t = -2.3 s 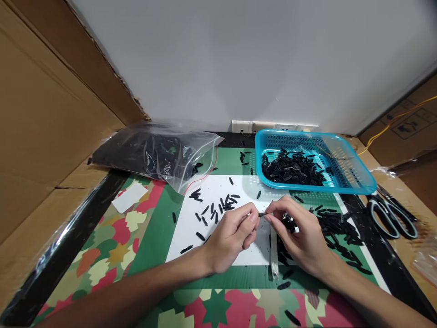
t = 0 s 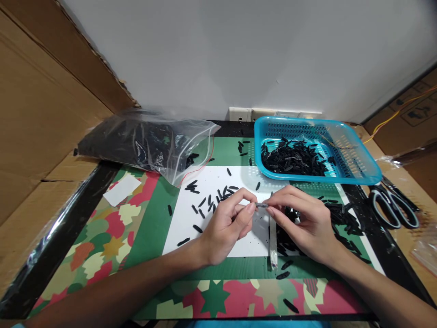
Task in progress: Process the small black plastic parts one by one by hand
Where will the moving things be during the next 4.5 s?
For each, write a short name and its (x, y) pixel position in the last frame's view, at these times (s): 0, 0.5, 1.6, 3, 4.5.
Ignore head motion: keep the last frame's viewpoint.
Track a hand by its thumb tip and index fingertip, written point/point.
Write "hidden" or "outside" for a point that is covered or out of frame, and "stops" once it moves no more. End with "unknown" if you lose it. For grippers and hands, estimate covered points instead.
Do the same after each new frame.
left hand: (256, 204)/(256, 212) (256, 205)/(256, 210) (248, 198)/(259, 208) (257, 204)/(265, 216) (255, 199)/(247, 219)
right hand: (271, 209)/(265, 209) (271, 209)/(265, 208) (269, 213)/(264, 213) (252, 232)/(242, 236) (267, 204)/(261, 205)

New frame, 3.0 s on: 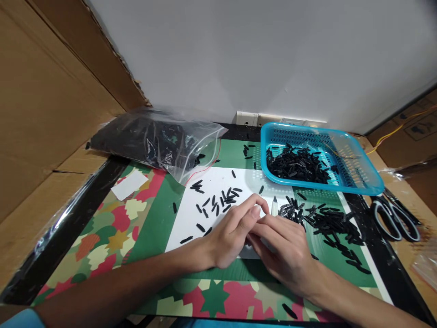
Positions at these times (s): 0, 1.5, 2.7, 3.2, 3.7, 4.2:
small black plastic part: hidden (263, 206) (264, 208) (265, 208) (266, 207) (284, 194)
left hand: (262, 206)/(269, 219) (260, 201)/(252, 220) (261, 203)/(252, 220) (262, 204)/(254, 219) stops
right hand: (256, 233)/(246, 237) (271, 207)/(266, 208) (279, 202)/(279, 209) (272, 210)/(267, 211) (273, 211)/(267, 209) (291, 202)/(288, 201)

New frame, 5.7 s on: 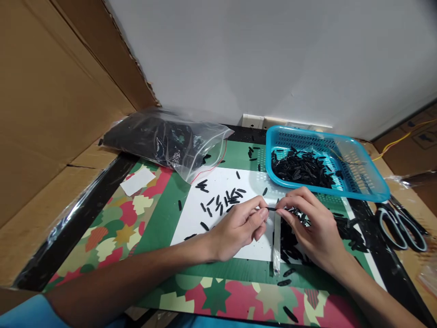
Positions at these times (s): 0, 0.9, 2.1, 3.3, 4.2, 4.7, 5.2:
small black plastic part: (272, 209) (273, 208) (284, 208) hidden hidden hidden hidden
left hand: (272, 210)/(263, 223) (269, 203)/(259, 225) (267, 205)/(261, 227) (258, 194)/(258, 217) (264, 197)/(263, 221) (272, 197)/(266, 219) (272, 202)/(265, 216)
right hand: (282, 207)/(280, 212) (283, 210)/(280, 213) (290, 210)/(287, 214) (248, 238)/(241, 239) (263, 225)/(259, 232) (276, 200)/(275, 207) (277, 199)/(275, 208)

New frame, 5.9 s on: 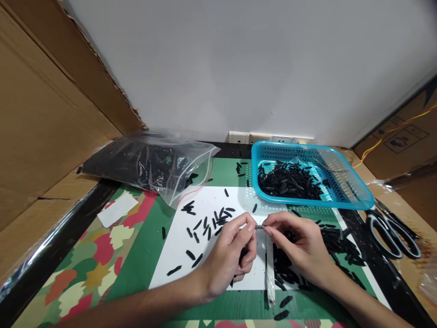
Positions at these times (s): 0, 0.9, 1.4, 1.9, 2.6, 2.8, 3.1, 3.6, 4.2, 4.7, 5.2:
small black plastic part: (260, 227) (259, 229) (258, 229) (258, 228) (259, 229) (260, 232) (264, 232) (265, 228) (265, 227) (266, 230) (270, 237)
left hand: (259, 221)/(252, 239) (254, 221)/(251, 242) (255, 219)/(248, 243) (258, 218)/(251, 242) (260, 224)/(250, 246) (262, 227)/(251, 247) (264, 233)/(254, 253) (261, 226)/(254, 249) (262, 225)/(254, 247) (265, 229)/(256, 252) (270, 235)/(264, 257)
right hand: (266, 228)/(263, 230) (268, 230)/(262, 235) (267, 229)/(263, 232) (268, 229)/(264, 233) (270, 230)/(264, 233) (269, 231)/(265, 237) (273, 230)/(269, 240) (279, 226)/(279, 234) (275, 229)/(274, 231) (274, 232)/(269, 234) (278, 232)/(274, 244)

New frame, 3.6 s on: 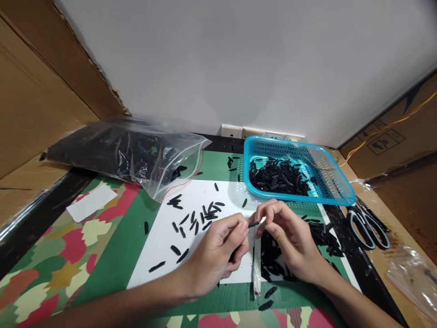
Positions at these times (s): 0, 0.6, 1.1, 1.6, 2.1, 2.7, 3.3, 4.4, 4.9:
small black plastic part: (253, 224) (254, 223) (255, 226) (258, 233) (258, 227) (256, 225) (255, 225) (280, 199) hidden
left hand: (250, 222)/(241, 246) (250, 221)/(242, 244) (253, 226)/(244, 249) (258, 231)/(252, 253) (255, 225)/(244, 248) (252, 223)/(243, 246) (251, 220)/(242, 246) (247, 218)/(247, 243) (240, 213)/(250, 223)
right hand: (268, 222)/(268, 230) (264, 225)/(262, 228) (262, 228)/(257, 230) (266, 228)/(262, 240) (271, 218)/(271, 225) (263, 228)/(264, 226) (261, 227)/(261, 226) (286, 204)/(283, 202) (277, 212)/(275, 205)

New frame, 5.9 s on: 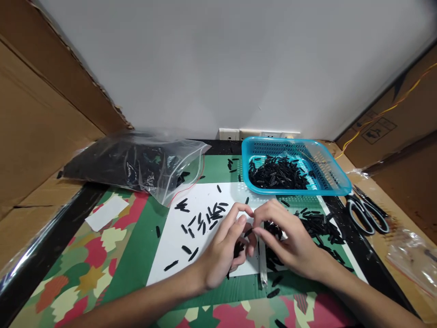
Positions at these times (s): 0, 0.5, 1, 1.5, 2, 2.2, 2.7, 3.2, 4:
handful of small black plastic parts: (238, 248) (240, 248) (240, 247) (240, 251) (240, 248) (237, 249) (238, 247) (239, 243) (236, 239)
small black plastic part: (249, 231) (254, 218) (255, 221) (254, 223) (255, 222) (252, 222) (252, 221) (253, 218) (251, 213)
left hand: (246, 213)/(253, 220) (251, 217)/(250, 233) (251, 216)/(250, 233) (252, 218)/(249, 236) (250, 219)/(252, 234) (248, 218)/(247, 233) (249, 214)/(248, 234) (249, 215)/(247, 233) (247, 210)/(243, 229)
right hand: (258, 229)/(256, 234) (263, 218)/(262, 222) (261, 223)/(262, 225) (260, 225)/(261, 226) (258, 224)/(266, 231) (256, 226)/(260, 230) (259, 223)/(258, 227) (262, 218)/(256, 222) (259, 219)/(254, 219)

